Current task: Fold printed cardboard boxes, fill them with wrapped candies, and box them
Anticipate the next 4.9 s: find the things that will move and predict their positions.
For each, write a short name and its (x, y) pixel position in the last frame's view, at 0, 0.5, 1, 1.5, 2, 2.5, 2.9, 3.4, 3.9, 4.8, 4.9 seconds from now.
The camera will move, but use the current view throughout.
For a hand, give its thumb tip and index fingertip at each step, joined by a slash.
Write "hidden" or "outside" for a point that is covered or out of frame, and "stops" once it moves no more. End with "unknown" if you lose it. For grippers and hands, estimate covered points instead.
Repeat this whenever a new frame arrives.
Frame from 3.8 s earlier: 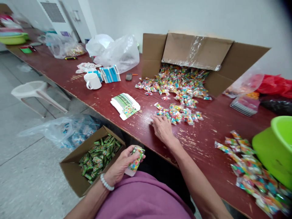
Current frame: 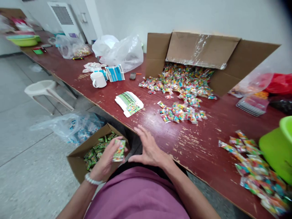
green printed candy carton: (133, 108) (132, 108) (149, 134) (148, 156) (146, 155) (144, 160) (146, 152) (153, 144) (150, 148) (147, 152) (147, 152)
left hand: (120, 142)/(122, 139) (130, 111)/(124, 113) (143, 140)/(142, 139) (147, 157)/(157, 158) (145, 149)/(155, 151) (147, 155)/(153, 164) (157, 161)/(154, 159) (151, 144)/(147, 133) (149, 141)/(149, 134) (145, 134)/(154, 147) (145, 134)/(154, 150)
right hand: (132, 157)/(137, 129) (156, 132)/(155, 128) (157, 127)/(156, 124) (149, 141)/(147, 130) (150, 146)/(149, 140) (150, 151)/(149, 149) (150, 147)/(152, 143) (154, 136)/(155, 131) (154, 134)/(154, 137) (150, 139)/(150, 140) (150, 138)/(151, 140)

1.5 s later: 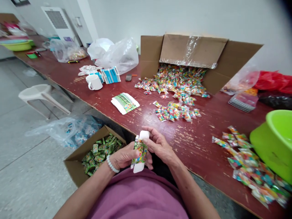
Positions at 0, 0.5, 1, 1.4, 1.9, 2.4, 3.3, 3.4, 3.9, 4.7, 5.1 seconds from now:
green printed candy carton: (140, 152) (139, 152) (137, 156) (140, 149) (146, 142) (144, 146) (140, 150) (141, 150) (139, 150) (117, 167) (121, 146)
left hand: (141, 155)/(152, 155) (139, 147)/(150, 150) (142, 152)/(148, 162) (152, 159)/(150, 158) (146, 143)/(143, 133) (144, 140)/(144, 134) (140, 134)/(150, 146) (140, 134)/(150, 149) (140, 135)/(149, 138) (121, 168)/(124, 163) (125, 147)/(125, 142)
right hand: (143, 139)/(142, 130) (145, 145)/(143, 139) (145, 150)/(144, 147) (146, 146)/(147, 141) (149, 135)/(151, 130) (149, 133)/(149, 136) (145, 138)/(146, 139) (145, 137)/(146, 139) (144, 143)/(143, 145) (160, 126)/(158, 124) (153, 131)/(156, 130)

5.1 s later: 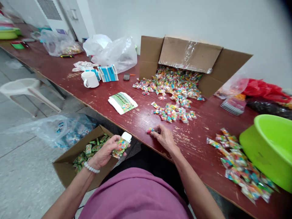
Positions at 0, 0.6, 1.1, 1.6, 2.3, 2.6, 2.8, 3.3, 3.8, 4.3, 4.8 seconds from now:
green printed candy carton: (120, 147) (135, 153) (134, 155) (133, 154) (134, 155) (133, 153) (131, 153) hidden hidden hidden hidden
green printed candy carton: hidden hidden hidden hidden hidden hidden hidden (128, 106) (127, 106) (140, 125) (144, 130)
left hand: (123, 148)/(122, 142) (141, 153)/(144, 145) (139, 142)/(143, 144) (135, 136)/(143, 139) (137, 139)/(144, 138) (135, 139)/(140, 137) (132, 136)/(138, 137) (107, 131)/(105, 125) (129, 110)/(124, 105) (138, 122)/(134, 121) (144, 128)/(139, 128)
right hand: (151, 131)/(154, 130) (142, 145)/(140, 143) (138, 147)/(139, 139) (139, 145)/(136, 146) (137, 147)/(137, 148) (131, 165)/(133, 142) (131, 161)/(130, 141) (148, 133)/(147, 129) (150, 133)/(148, 132) (153, 127)/(155, 121) (148, 126)/(150, 123)

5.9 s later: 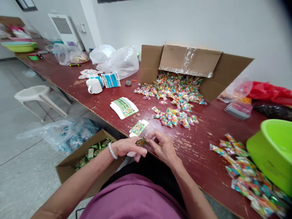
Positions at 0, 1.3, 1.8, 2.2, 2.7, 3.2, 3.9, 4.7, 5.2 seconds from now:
green printed candy carton: (140, 144) (144, 149) (145, 144) (145, 149) (142, 155) (141, 153) (141, 154) (130, 160) (136, 148)
colorful wrapped candy: hidden hidden hidden hidden hidden hidden hidden (177, 124) (152, 140)
left hand: (148, 154)/(147, 154) (155, 156)/(152, 154) (146, 145)/(140, 134) (145, 146)/(143, 137) (145, 144)/(140, 138) (141, 137)/(149, 141) (142, 138)/(150, 142) (136, 155)/(134, 147) (135, 149)/(133, 140)
right hand: (148, 139)/(149, 142) (149, 147)/(149, 137) (149, 141)/(151, 132) (149, 139)/(149, 138) (148, 142)/(147, 142) (144, 144)/(144, 143) (146, 146)/(144, 149) (177, 123)/(176, 125) (157, 137)/(158, 139)

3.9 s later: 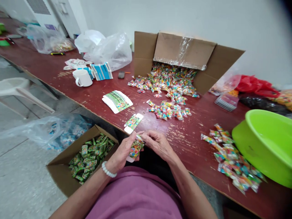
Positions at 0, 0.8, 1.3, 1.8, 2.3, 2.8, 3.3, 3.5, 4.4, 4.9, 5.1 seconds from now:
green printed candy carton: (136, 148) (125, 154) (130, 142) (139, 158) (136, 151) (135, 150) (133, 152) (132, 153) (134, 148) hidden hidden
colorful wrapped candy: hidden (171, 117) (147, 133) (142, 139) (143, 140) hidden hidden hidden hidden hidden hidden
left hand: (137, 132)/(145, 135) (131, 149)/(129, 141) (130, 143)/(128, 134) (141, 161)/(148, 146) (139, 156)/(144, 144) (135, 136)/(144, 141) (134, 134)/(141, 141) (135, 135)/(140, 139) (131, 132)/(140, 135) (101, 141)/(100, 138) (131, 127)/(125, 122)
right hand: (141, 139)/(139, 142) (171, 115)/(170, 117) (151, 130)/(153, 132) (146, 133)/(145, 135) (147, 133)/(148, 135) (147, 135)/(146, 134) (138, 142)/(136, 141) (137, 144)/(137, 145) (134, 155)/(133, 136) (134, 141)/(137, 129) (140, 136)/(140, 130)

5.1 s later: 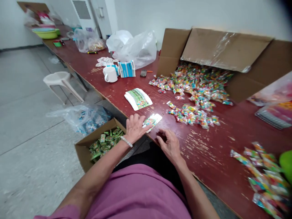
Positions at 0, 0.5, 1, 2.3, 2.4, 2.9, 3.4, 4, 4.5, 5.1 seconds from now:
green printed candy carton: (151, 123) (159, 136) (154, 150) (152, 157) (152, 154) (152, 147) (159, 142) (157, 148) (153, 147) (155, 147)
left hand: (150, 125)/(144, 119) (159, 135)/(152, 134) (158, 156)/(167, 153) (160, 152)/(161, 159) (163, 155)/(162, 156) (165, 155)/(161, 153) (159, 141)/(152, 128) (159, 142)/(158, 138) (153, 131)/(160, 145) (155, 133)/(162, 146)
right hand: (158, 136)/(158, 130) (168, 127)/(167, 124) (159, 139)/(160, 126) (161, 152)/(162, 153) (161, 154)/(161, 153) (161, 142)/(163, 134) (165, 135)/(165, 128) (163, 136)/(164, 131) (161, 138)/(158, 140) (161, 137)/(159, 139)

